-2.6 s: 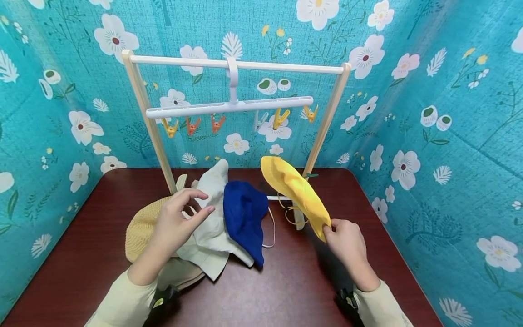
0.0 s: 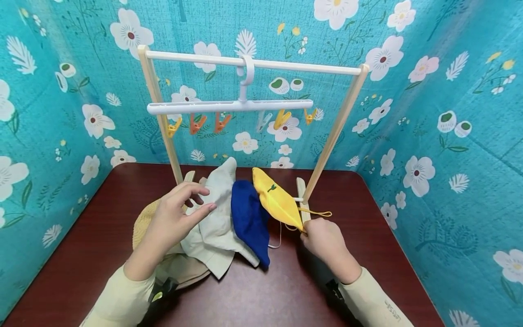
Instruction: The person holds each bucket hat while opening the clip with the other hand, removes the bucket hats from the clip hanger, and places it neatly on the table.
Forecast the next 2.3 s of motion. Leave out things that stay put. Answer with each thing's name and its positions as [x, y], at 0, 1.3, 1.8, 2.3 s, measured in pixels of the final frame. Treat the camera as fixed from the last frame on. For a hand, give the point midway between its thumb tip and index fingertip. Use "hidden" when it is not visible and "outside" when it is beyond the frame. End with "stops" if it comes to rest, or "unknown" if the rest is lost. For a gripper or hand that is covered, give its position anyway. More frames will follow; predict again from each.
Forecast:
left hand: [215, 201] [217, 203] [218, 206] [223, 210]
right hand: [312, 237] [297, 252] [297, 251] [294, 238]

